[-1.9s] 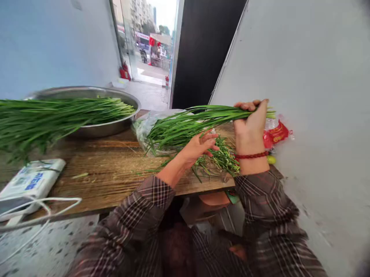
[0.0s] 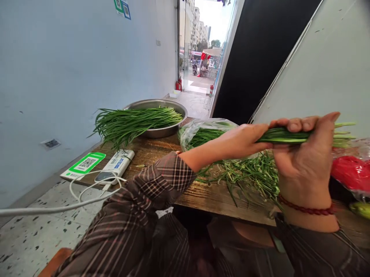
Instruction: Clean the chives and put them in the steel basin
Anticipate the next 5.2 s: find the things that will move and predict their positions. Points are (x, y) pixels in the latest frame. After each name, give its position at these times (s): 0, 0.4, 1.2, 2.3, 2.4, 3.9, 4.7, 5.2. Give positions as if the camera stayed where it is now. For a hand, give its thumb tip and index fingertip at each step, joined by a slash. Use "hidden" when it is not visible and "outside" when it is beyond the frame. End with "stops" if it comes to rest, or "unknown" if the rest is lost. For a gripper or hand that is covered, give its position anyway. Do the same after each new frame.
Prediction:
thick bunch of long green chives: (272, 136) (145, 104) (138, 116) hidden hidden hidden hidden hidden
small bunch of chive stalks: hidden hidden hidden hidden hidden hidden (231, 153) (236, 159)
right hand: (343, 109)/(307, 128) (275, 141)/(268, 140) (280, 146)/(270, 149) (274, 145)/(265, 150) (274, 145)/(265, 150) (256, 148)/(252, 151) (244, 161)/(242, 161) (249, 152)/(241, 154)

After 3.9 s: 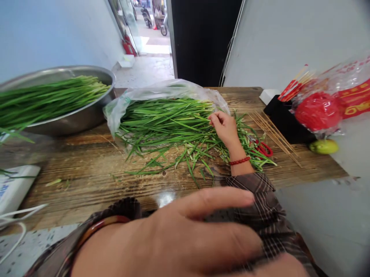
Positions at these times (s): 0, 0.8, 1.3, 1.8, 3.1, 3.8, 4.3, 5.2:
small bunch of chive stalks: hidden (184, 130) (187, 138) (184, 138) (188, 136) (166, 124) (185, 136) (181, 135)
right hand: (212, 115)/(209, 120) (203, 135)/(202, 136) (198, 125)/(193, 130) (189, 136)/(187, 120) (207, 117)/(205, 124) (199, 135)/(199, 136) (190, 136)/(190, 136) (189, 136)/(191, 114)

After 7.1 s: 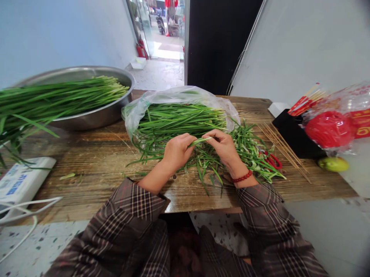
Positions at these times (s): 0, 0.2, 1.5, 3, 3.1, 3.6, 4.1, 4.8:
small bunch of chive stalks: (197, 142) (201, 146) (201, 144) (198, 143) (199, 144) (186, 133) (182, 131) (196, 140)
left hand: (195, 144)/(196, 144) (194, 147)/(196, 147) (194, 145)/(196, 144) (192, 146)/(196, 143) (194, 147)/(197, 144) (190, 133)/(190, 135) (186, 131)/(188, 129) (198, 141)/(198, 141)
right hand: (204, 137)/(204, 139) (206, 135)/(205, 138) (212, 131)/(211, 134) (203, 139)/(203, 141) (206, 136)/(206, 139) (227, 126)/(223, 125) (229, 126)/(227, 125) (209, 135)/(208, 137)

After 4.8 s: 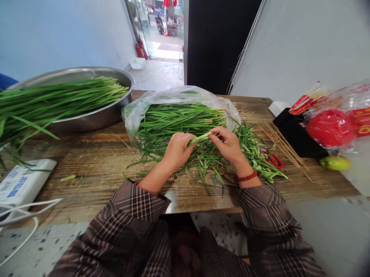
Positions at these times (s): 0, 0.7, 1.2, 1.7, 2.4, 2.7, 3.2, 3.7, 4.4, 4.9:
small bunch of chive stalks: (196, 140) (194, 135) (198, 141) (133, 101) (175, 127) (193, 139) (195, 141) (185, 134) (188, 136) (190, 138)
left hand: (198, 141)/(198, 141) (196, 137)/(193, 145) (203, 144)/(200, 151) (154, 114)/(151, 108) (181, 128)/(185, 129) (195, 139)/(197, 138) (196, 142)/(193, 147) (190, 136)/(188, 143) (194, 141)/(187, 147) (197, 143)/(190, 149)
right hand: (210, 135)/(208, 137) (210, 135)/(210, 130) (227, 126)/(221, 125) (228, 124)/(224, 124) (216, 130)/(214, 130) (206, 138)/(206, 138) (203, 138)/(203, 126) (207, 139)/(209, 139) (213, 131)/(213, 138) (204, 136)/(205, 142)

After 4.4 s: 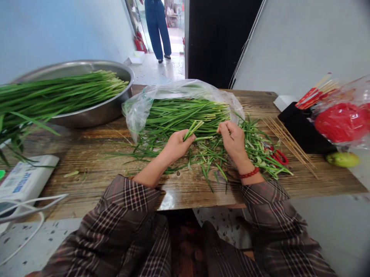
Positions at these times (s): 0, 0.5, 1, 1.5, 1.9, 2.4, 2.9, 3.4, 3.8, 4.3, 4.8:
small bunch of chive stalks: (191, 132) (193, 133) (191, 131) (191, 131) (191, 131) (183, 126) (180, 124) (194, 131) (193, 131) (194, 134) (196, 133)
left hand: (196, 137)/(190, 143) (200, 139)/(193, 145) (197, 137)/(191, 142) (201, 137)/(196, 143) (200, 137)/(194, 143) (193, 131)/(190, 135) (188, 127)/(189, 131) (198, 134)/(200, 132) (197, 136)/(194, 143) (199, 139)/(199, 143) (198, 139)/(193, 144)
right hand: (217, 126)/(216, 133) (207, 131)/(208, 138) (211, 133)/(212, 132) (204, 135)/(200, 138) (219, 124)/(215, 129) (228, 129)/(224, 126) (223, 131)/(222, 130) (213, 135)/(213, 134) (222, 127)/(220, 121) (205, 136)/(212, 112) (208, 138)/(209, 118)

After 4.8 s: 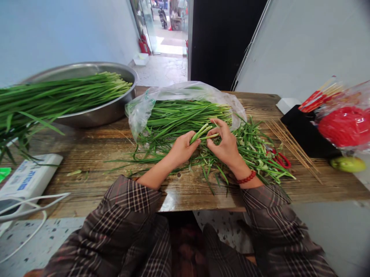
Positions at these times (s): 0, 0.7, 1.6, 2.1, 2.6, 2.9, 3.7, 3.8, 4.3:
small bunch of chive stalks: (198, 135) (196, 135) (193, 133) (188, 128) (188, 128) (188, 128) (196, 133) (197, 134) (197, 136)
left hand: (200, 140)/(194, 145) (197, 140)/(193, 145) (194, 136)/(190, 143) (192, 133)/(189, 139) (192, 133)/(190, 138) (194, 131)/(194, 133) (198, 136)/(192, 144) (199, 137)/(193, 145) (199, 139)/(197, 145)
right hand: (210, 140)/(211, 120) (208, 140)/(208, 135) (227, 125)/(225, 132) (237, 123)/(238, 122) (229, 135)/(224, 129) (223, 133)/(225, 124) (229, 125)/(220, 126) (222, 128)/(216, 127) (213, 137)/(211, 139)

